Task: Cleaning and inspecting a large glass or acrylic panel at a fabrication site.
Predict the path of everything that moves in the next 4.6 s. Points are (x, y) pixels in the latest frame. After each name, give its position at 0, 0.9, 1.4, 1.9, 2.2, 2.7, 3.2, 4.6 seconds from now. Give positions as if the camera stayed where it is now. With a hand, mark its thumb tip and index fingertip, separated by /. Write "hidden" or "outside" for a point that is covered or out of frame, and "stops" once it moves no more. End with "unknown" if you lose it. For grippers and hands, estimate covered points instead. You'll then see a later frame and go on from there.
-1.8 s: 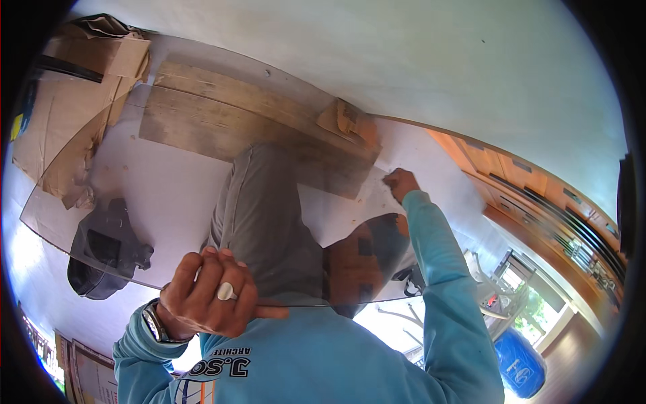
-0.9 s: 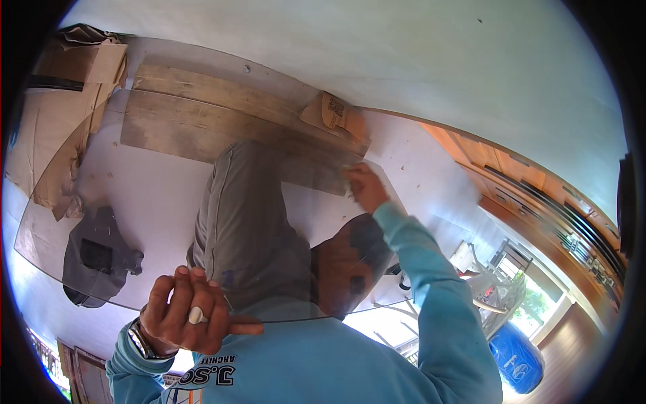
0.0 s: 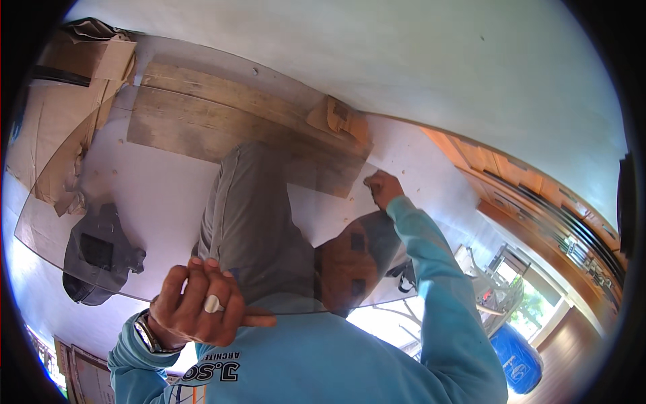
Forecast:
yellowish checkered cloth: (373, 190) (374, 190) (383, 199) (383, 191) (378, 185) (385, 191) (376, 183) (373, 178)
right hand: (375, 182)/(368, 178) (376, 190)/(369, 187) (372, 189)/(372, 185) (375, 186)/(374, 185) (372, 179)/(372, 178) (376, 183)/(376, 183) (368, 176)/(369, 176) (367, 171)/(368, 172)

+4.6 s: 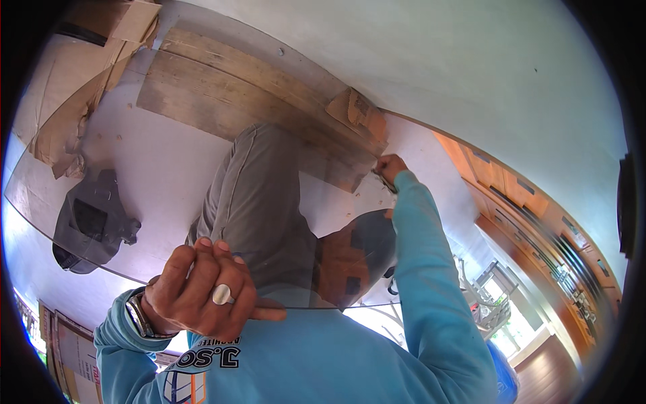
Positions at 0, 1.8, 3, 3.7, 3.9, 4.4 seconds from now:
large tinted glass panel: (238, 172) (275, 176) (340, 221) (325, 210) (310, 216) (266, 215)
yellowish checkered cloth: (383, 177) hidden (443, 255) (416, 260) (413, 251) (419, 257)
left hand: (284, 315)/(222, 262) (270, 301)/(212, 251) (262, 288)/(210, 238) (273, 292)/(216, 242) (264, 284)/(203, 241) (246, 277)/(181, 250)
right hand: (378, 168)/(379, 170) (349, 155)/(355, 150) (457, 236)/(447, 230) (415, 257)/(414, 247) (413, 251)/(412, 242) (418, 252)/(414, 243)

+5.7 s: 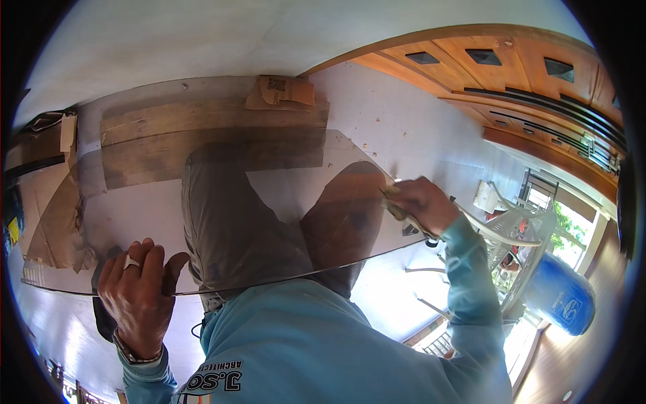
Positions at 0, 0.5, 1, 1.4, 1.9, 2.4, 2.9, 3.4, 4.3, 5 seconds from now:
large tinted glass panel: (220, 197) (222, 195) (219, 196) (216, 199) (209, 200) (212, 200) (208, 202) (214, 197) (214, 199) (209, 200)
yellowish checkered cloth: (403, 210) (396, 195) (399, 199) (407, 201) (404, 199) (403, 204) (385, 216) (321, 259) (420, 219) (402, 204)
right hand: (396, 210)/(387, 197) (391, 187)/(385, 182) (392, 191)/(386, 188) (398, 191)/(394, 190) (395, 191)/(394, 187) (388, 188)/(389, 185) (378, 204)/(380, 199) (312, 243)/(315, 235) (405, 203)/(403, 197) (386, 187)/(387, 183)

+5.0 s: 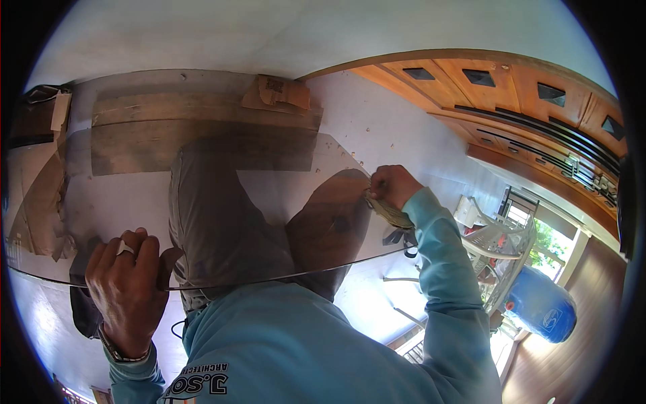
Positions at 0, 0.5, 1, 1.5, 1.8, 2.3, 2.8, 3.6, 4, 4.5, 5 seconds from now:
large tinted glass panel: (205, 192) (199, 190) (199, 190) (199, 190) (199, 191) (198, 190) (197, 191) (242, 151) (262, 88) (267, 81) (202, 136)
yellowish checkered cloth: (389, 211) (393, 212) (388, 209) (383, 203) (406, 231) (391, 212) (381, 207) (425, 194) (352, 114) (438, 148) (434, 144)
left hand: (179, 247)/(146, 245) (175, 251)/(147, 247) (175, 249)/(147, 247) (173, 249)/(145, 248) (174, 250)/(146, 250) (173, 250)/(146, 250) (173, 244)/(143, 248) (151, 142)/(123, 131) (152, 110)/(133, 93) (155, 88)/(138, 75) (158, 97)/(137, 84)
right hand: (374, 194)/(375, 191) (378, 195)/(380, 191) (375, 193)/(375, 188) (373, 187)/(374, 184) (395, 215)/(395, 212) (376, 193)/(376, 190) (368, 191)/(369, 187) (452, 194)/(451, 176) (304, 74)/(312, 67) (460, 164)/(444, 140) (460, 166)/(452, 148)

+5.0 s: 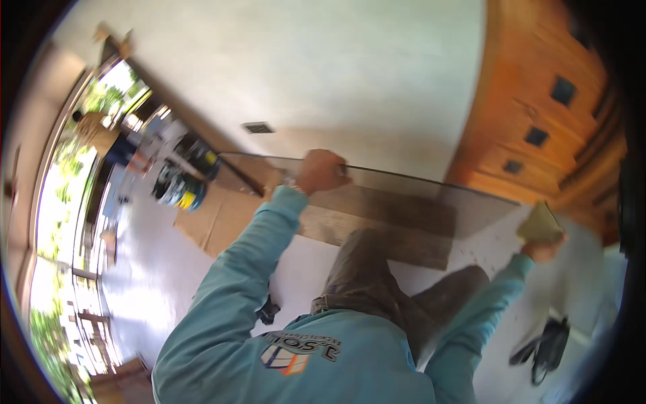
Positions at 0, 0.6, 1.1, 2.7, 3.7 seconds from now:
large tinted glass panel: (368, 207) (350, 207) (343, 208) (337, 228) (355, 224)
yellowish checkered cloth: (540, 225) (507, 223) hidden (498, 252) (497, 257)
left hand: (349, 181)/(340, 173) (371, 177)/(352, 175) (261, 149)/(237, 152) (220, 185)/(224, 183) (290, 212)/(297, 221)
right hand: (564, 236)/(558, 223) (500, 203)/(510, 201) (519, 212)/(523, 208) (499, 224)/(510, 222) (493, 233)/(501, 230)

